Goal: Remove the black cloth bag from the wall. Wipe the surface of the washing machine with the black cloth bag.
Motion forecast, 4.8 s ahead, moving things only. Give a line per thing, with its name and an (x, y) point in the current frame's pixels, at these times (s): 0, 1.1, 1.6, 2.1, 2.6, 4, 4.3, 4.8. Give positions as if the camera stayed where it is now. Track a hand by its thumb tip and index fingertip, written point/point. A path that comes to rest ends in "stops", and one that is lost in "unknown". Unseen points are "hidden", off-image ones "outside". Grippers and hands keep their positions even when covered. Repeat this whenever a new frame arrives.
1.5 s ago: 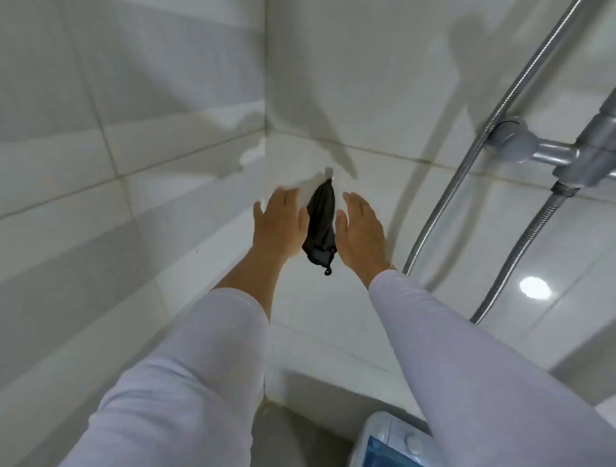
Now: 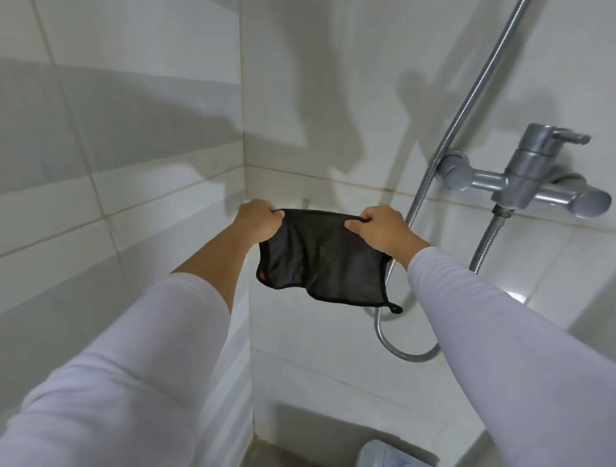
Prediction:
black cloth bag: (325, 257) (454, 317) (457, 306) (492, 341) (492, 394) outside outside outside
left hand: (280, 211)/(275, 224) (431, 319)/(436, 306) (433, 289)/(448, 300) (482, 329)/(497, 327) (483, 385)/(474, 372) outside outside outside/(399, 462)
right hand: (346, 219)/(358, 230) (473, 274)/(443, 262) (487, 293)/(458, 275) (499, 334)/(490, 301) (494, 400)/(494, 395) outside outside outside

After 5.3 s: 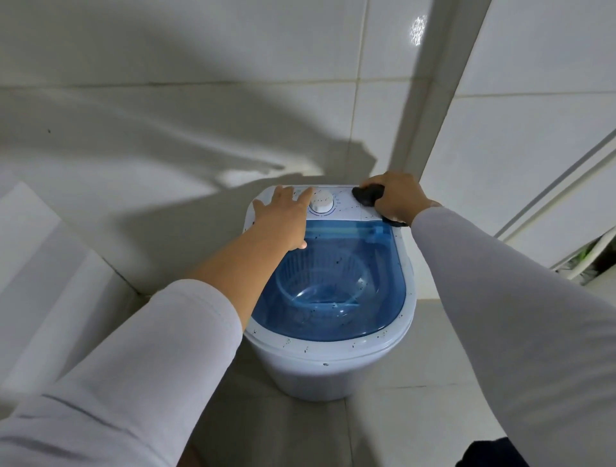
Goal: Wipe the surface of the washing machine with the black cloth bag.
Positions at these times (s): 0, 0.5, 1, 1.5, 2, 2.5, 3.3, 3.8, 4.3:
black cloth bag: (369, 195) (374, 215) (399, 194) (379, 194) (386, 212) (390, 222) (414, 267) (420, 305) (401, 336)
left hand: (301, 244)/(308, 184) (297, 234)/(329, 196) (297, 235)/(327, 200) (297, 234)/(327, 199) (295, 235)/(327, 200) (295, 236)/(327, 201) (304, 263)/(309, 216) (302, 291)/(305, 239) (300, 291)/(297, 238)
right hand: (378, 196)/(360, 186) (390, 215)/(362, 210) (413, 196)/(393, 190) (391, 198)/(367, 185) (397, 214)/(376, 200) (405, 222)/(376, 214) (420, 266)/(394, 260) (422, 304)/(402, 299) (410, 341)/(384, 328)

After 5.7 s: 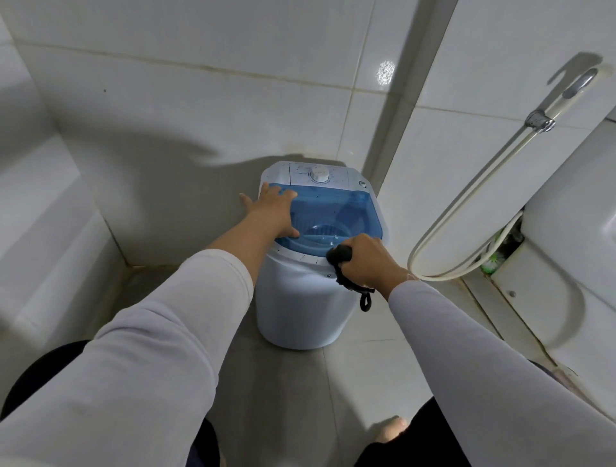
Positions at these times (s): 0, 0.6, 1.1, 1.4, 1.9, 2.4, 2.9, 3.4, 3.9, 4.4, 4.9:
black cloth bag: (340, 257) (290, 253) (309, 250) (328, 203) (287, 232) (277, 236) (265, 221) (264, 203) (266, 209) (266, 200) (271, 186)
left hand: (298, 234)/(292, 191) (297, 233)/(290, 192) (297, 229)/(272, 192) (295, 229)/(243, 205) (302, 249)/(231, 230) (304, 251)/(237, 231) (306, 252)/(240, 228) (303, 252)/(240, 227) (276, 219)/(220, 195) (278, 221)/(228, 191) (279, 223)/(230, 191)
right hand: (342, 261)/(337, 261) (290, 253)/(288, 244) (314, 249)/(295, 248) (333, 203)/(309, 204) (298, 223)/(268, 241) (291, 231)/(270, 242) (274, 211)/(251, 218) (275, 195)/(253, 197) (276, 201)/(256, 211) (277, 191)/(257, 201) (282, 182)/(267, 184)

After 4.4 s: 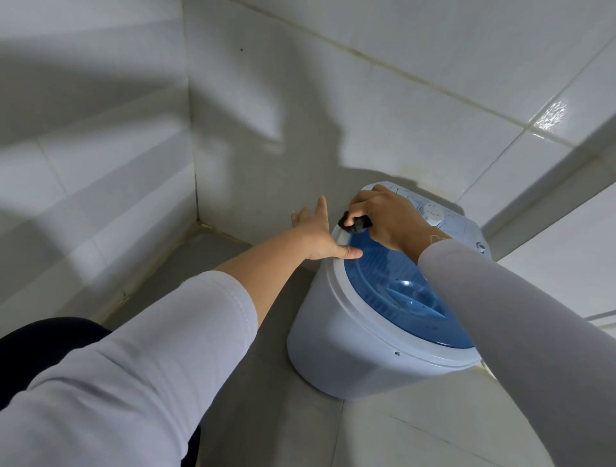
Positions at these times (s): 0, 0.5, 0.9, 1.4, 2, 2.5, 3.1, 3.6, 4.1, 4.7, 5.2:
black cloth bag: (356, 223) (368, 208) (399, 180) (375, 209) (373, 189) (382, 180) (428, 177) (410, 185) (400, 197) (403, 211) (445, 209)
left hand: (361, 255)/(318, 196) (360, 256)/(320, 196) (364, 239)/(322, 186) (367, 232)/(329, 184) (367, 233)/(331, 184) (366, 234)/(333, 182) (367, 218)/(348, 171) (367, 218)/(350, 170) (367, 217)/(347, 170) (369, 215)/(346, 170) (369, 213)/(352, 165)
right hand: (374, 219)/(346, 221) (382, 208)/(363, 204) (415, 180)/(387, 170) (387, 205)/(360, 196) (384, 185)/(366, 178) (393, 177)/(379, 173) (438, 177)/(420, 170) (414, 182)/(410, 178) (416, 195)/(389, 189) (419, 207)/(391, 207) (452, 211)/(431, 209)

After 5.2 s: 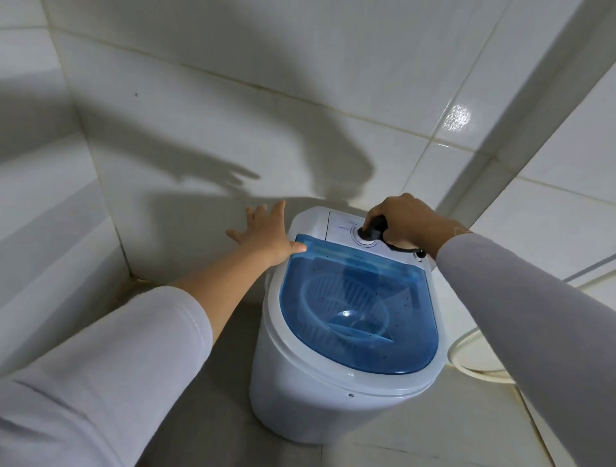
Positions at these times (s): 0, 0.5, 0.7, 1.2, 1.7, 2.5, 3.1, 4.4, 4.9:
black cloth bag: (375, 228) (383, 212) (374, 216) (389, 231) (382, 250) (379, 215) (369, 224) (363, 217) (302, 224)
left hand: (305, 243)/(280, 197) (331, 240)/(314, 193) (330, 240)/(316, 190) (333, 239)/(309, 193) (334, 240)/(305, 197) (333, 239)/(304, 202) (331, 239)/(302, 202) (302, 239)/(262, 207) (286, 283)/(262, 233)
right hand: (382, 230)/(363, 229) (394, 213)/(368, 209) (381, 218)/(362, 216) (396, 232)/(379, 226) (395, 255)/(372, 247) (385, 213)/(366, 210) (375, 221)/(360, 219) (381, 213)/(350, 210) (306, 222)/(301, 205)

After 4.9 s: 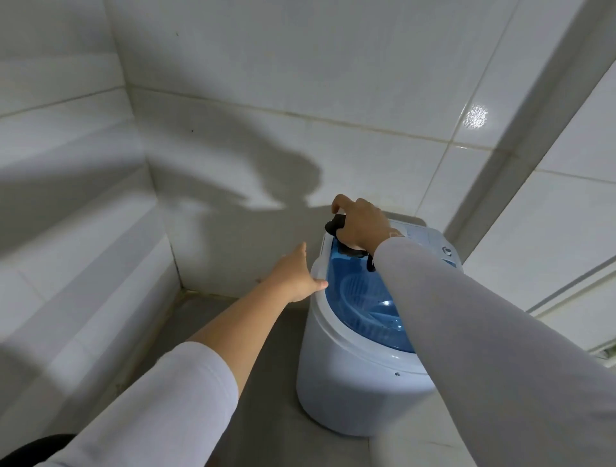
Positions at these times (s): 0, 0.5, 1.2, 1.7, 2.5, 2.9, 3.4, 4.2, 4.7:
black cloth bag: (337, 227) (329, 238) (340, 245) (372, 251) (448, 269) (454, 256) (342, 253) (385, 265) (426, 274)
right hand: (341, 226)/(335, 212) (327, 241)/(320, 244) (353, 240)/(336, 246) (383, 247)/(368, 253) (460, 270)/(442, 270) (466, 254)/(445, 255) (348, 251)/(332, 250) (398, 260)/(373, 261) (440, 272)/(416, 273)

